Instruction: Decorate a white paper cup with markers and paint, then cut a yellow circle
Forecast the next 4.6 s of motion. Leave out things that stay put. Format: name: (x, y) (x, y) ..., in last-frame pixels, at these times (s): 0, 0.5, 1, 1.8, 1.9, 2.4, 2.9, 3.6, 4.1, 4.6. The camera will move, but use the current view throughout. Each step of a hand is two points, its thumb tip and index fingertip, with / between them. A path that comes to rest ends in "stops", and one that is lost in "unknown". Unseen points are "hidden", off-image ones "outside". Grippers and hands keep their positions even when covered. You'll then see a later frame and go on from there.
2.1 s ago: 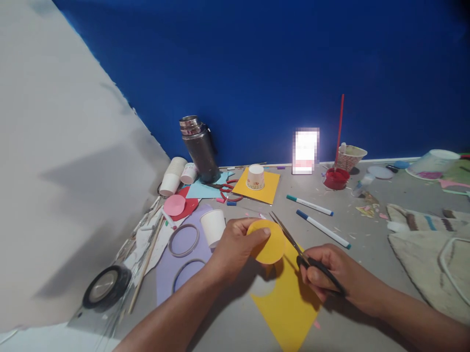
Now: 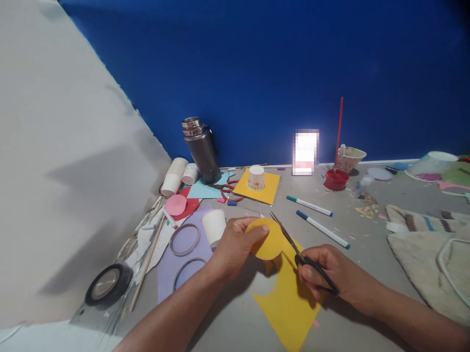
yellow paper circle: (265, 239) (266, 239) (265, 238) (268, 236) (269, 236) (287, 255) (278, 236) (280, 234) (283, 238) (287, 239)
black-handled scissors: (300, 255) (299, 255) (299, 255) (309, 229) (309, 228) (309, 255) (294, 238) (298, 242) (305, 255) hidden
left hand: (277, 227)/(274, 234) (278, 227)/(274, 235) (278, 225)/(274, 235) (273, 225)/(286, 234) (286, 245)/(285, 241) (300, 275)/(304, 253) (294, 249)/(288, 236) (283, 246)/(282, 234) (281, 249)/(282, 236) (286, 248)/(284, 236)
right hand: (293, 271)/(313, 289) (293, 277)/(314, 291) (291, 275)/(315, 291) (295, 246)/(314, 257) (297, 247)/(313, 256) (296, 277)/(305, 280) (294, 250)/(293, 251) (301, 243)/(305, 251) (303, 242)/(300, 233) (303, 249)/(294, 231)

